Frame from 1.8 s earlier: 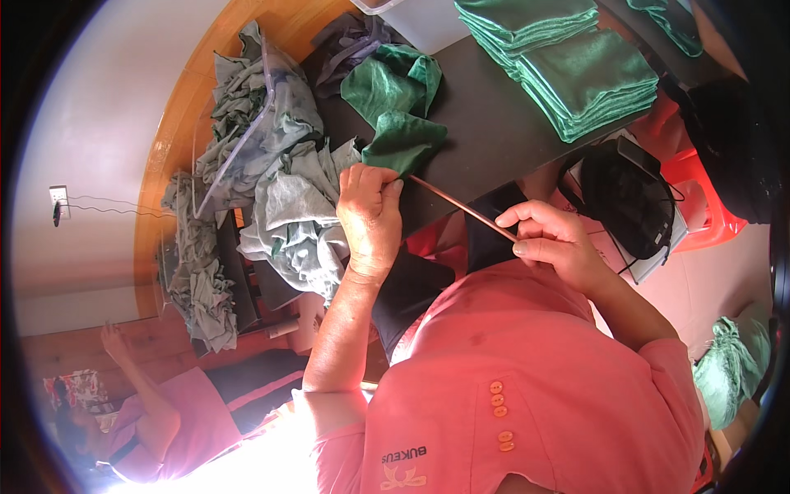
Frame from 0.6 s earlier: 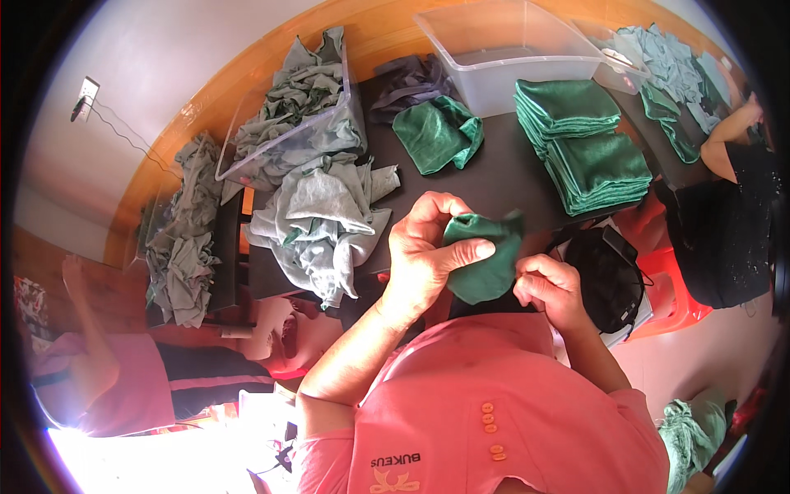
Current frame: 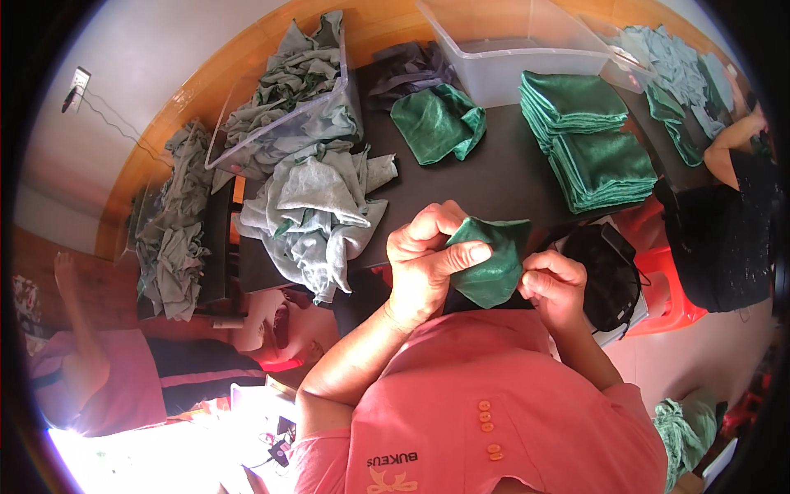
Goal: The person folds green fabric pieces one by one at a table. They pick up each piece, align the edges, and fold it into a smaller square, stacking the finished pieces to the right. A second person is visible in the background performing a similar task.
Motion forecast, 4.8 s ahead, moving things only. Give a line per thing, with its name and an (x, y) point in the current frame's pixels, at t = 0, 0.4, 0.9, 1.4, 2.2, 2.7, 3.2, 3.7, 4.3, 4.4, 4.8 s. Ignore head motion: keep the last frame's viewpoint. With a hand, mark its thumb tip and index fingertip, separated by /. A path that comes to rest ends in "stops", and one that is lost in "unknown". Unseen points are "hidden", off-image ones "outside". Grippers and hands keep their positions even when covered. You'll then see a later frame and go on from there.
green velvet fabric piece: (490, 262) (490, 246) (489, 250) (467, 254) (469, 243) (466, 255) (469, 251) (479, 256) (467, 271) (464, 269) (486, 249)
wooden stick: hidden hidden hidden (507, 266) (506, 267) (497, 273) (500, 263) (512, 269) (500, 284) (498, 282) (519, 266)
left hand: (486, 254)/(470, 242) (469, 236)/(468, 216) (470, 245)/(465, 225) (447, 229)/(439, 217) (433, 235)/(455, 189) (438, 234)/(457, 213) (438, 249)/(445, 227) (448, 256)/(455, 235) (456, 253)/(454, 236) (451, 246)/(449, 229) (464, 244)/(461, 227)
right hand: (525, 276)/(523, 274) (524, 270)/(526, 260) (516, 277)/(519, 270) (513, 274)/(512, 269) (517, 275)/(515, 273) (505, 280)/(500, 283) (513, 268)/(512, 267) (519, 275)/(521, 270) (509, 290)/(508, 292) (504, 287)/(504, 288) (535, 270)/(535, 270)

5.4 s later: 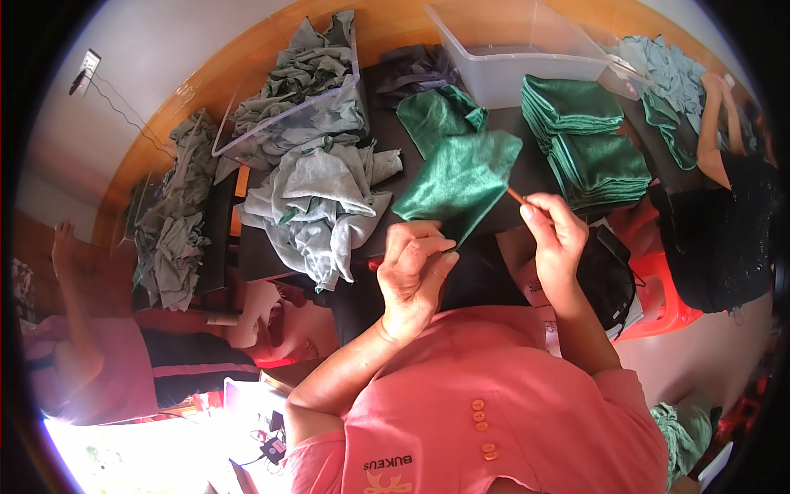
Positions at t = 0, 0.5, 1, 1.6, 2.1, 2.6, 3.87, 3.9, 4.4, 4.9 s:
green velvet fabric piece: (462, 183) (467, 233) (484, 215) (478, 232) (469, 238) (476, 231) (469, 251) (470, 251) (474, 245) (481, 249)
wooden stick: (518, 198) (512, 238) (528, 214) (520, 235) (512, 253) (517, 251) (503, 265) (503, 265) (499, 266) (503, 274)
left hand: (456, 257)/(445, 238) (445, 239)/(461, 204) (455, 250)/(461, 218) (488, 248)/(474, 198) (491, 256)/(476, 208) (453, 231)/(443, 216) (467, 241)/(458, 213) (466, 239)/(457, 213) (470, 230)/(455, 212) (479, 235)/(467, 222)
right hand: (528, 208)/(530, 205) (520, 243)/(525, 239) (528, 229)/(524, 232) (515, 257)/(516, 257) (513, 255)/(520, 250) (517, 256)/(522, 251) (510, 268)/(513, 271) (511, 267)/(514, 270) (508, 271)/(509, 276) (507, 277)/(509, 280)

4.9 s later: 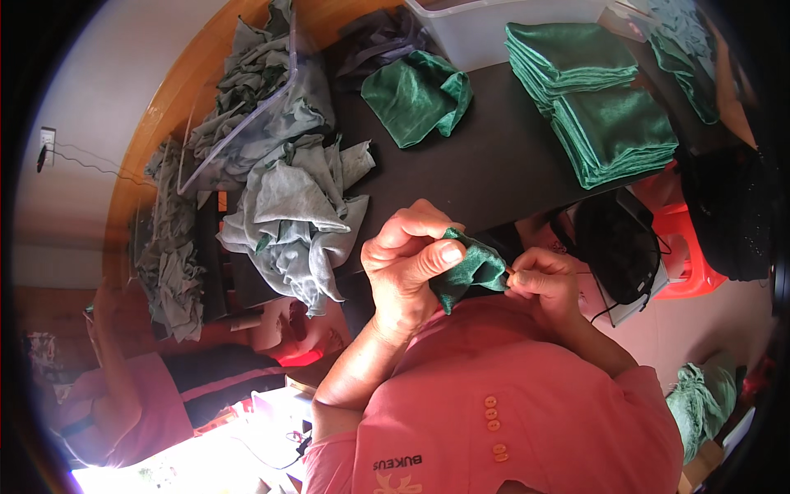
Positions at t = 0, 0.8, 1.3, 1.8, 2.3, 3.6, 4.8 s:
green velvet fabric piece: (470, 268) (488, 274) (499, 251) (491, 262) (494, 260) (488, 251) (426, 258)
left hand: (466, 250)/(449, 235) (497, 256)/(488, 242) (486, 248)/(471, 212) (506, 254)/(487, 239) (489, 247)/(481, 228) (476, 242)/(470, 225) (395, 250)/(389, 229)
right hand: (513, 274)/(516, 277) (511, 273)/(513, 275) (521, 264)/(529, 280) (520, 262)/(523, 264) (523, 265)/(525, 266) (522, 262)/(527, 258) (505, 229)/(492, 185)

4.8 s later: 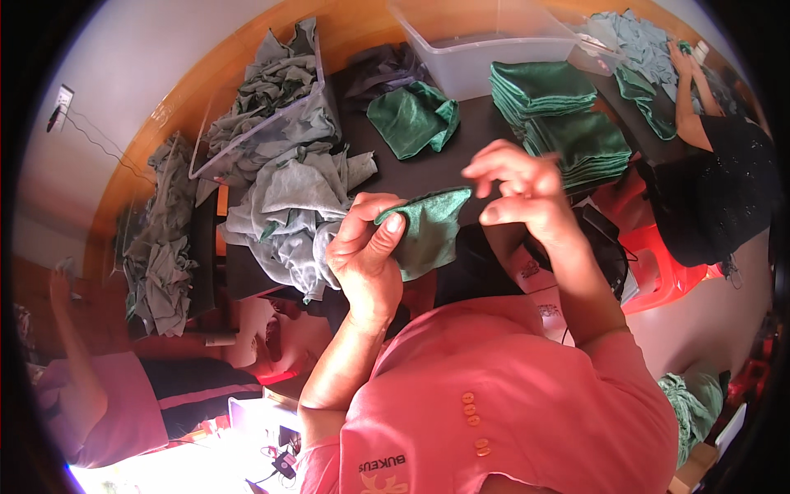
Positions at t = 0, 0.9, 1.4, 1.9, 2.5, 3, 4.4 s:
green velvet fabric piece: (427, 231) (427, 222) (421, 238) (422, 205) (449, 191) (445, 189) (439, 201)
wooden stick: hidden (484, 157) (424, 199) (500, 151) (450, 154) (518, 146) (539, 140)
left hand: (403, 222)/(398, 207) (383, 210)/(378, 203) (402, 202)/(403, 193) (346, 174)/(349, 172) (445, 200)/(439, 169) (420, 184)/(414, 174) (423, 200)/(414, 172)
right hand: (489, 213)/(478, 180) (430, 204)/(440, 195) (424, 220)/(434, 212) (478, 206)/(487, 202) (461, 198)/(461, 163) (473, 191)/(480, 186) (477, 179)/(475, 174)

